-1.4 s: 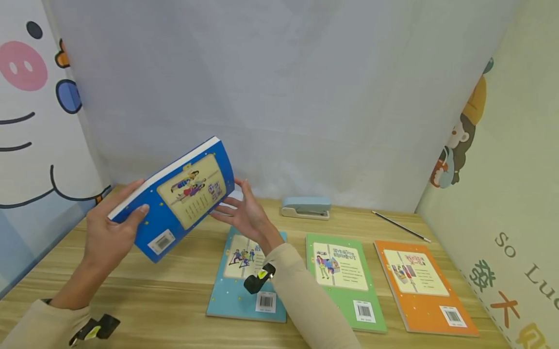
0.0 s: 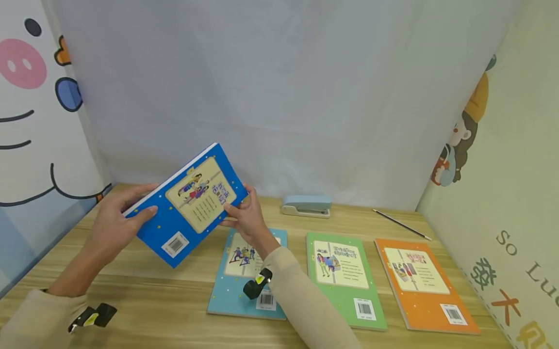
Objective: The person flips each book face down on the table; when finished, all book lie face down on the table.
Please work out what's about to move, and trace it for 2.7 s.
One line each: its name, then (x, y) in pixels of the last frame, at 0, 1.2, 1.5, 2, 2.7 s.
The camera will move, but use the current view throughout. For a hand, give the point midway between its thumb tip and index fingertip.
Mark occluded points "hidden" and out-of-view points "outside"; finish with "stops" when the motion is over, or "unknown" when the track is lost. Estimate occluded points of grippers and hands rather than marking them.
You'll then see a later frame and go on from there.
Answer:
right hand: (229, 193) (237, 186) (237, 185) (231, 189) unknown

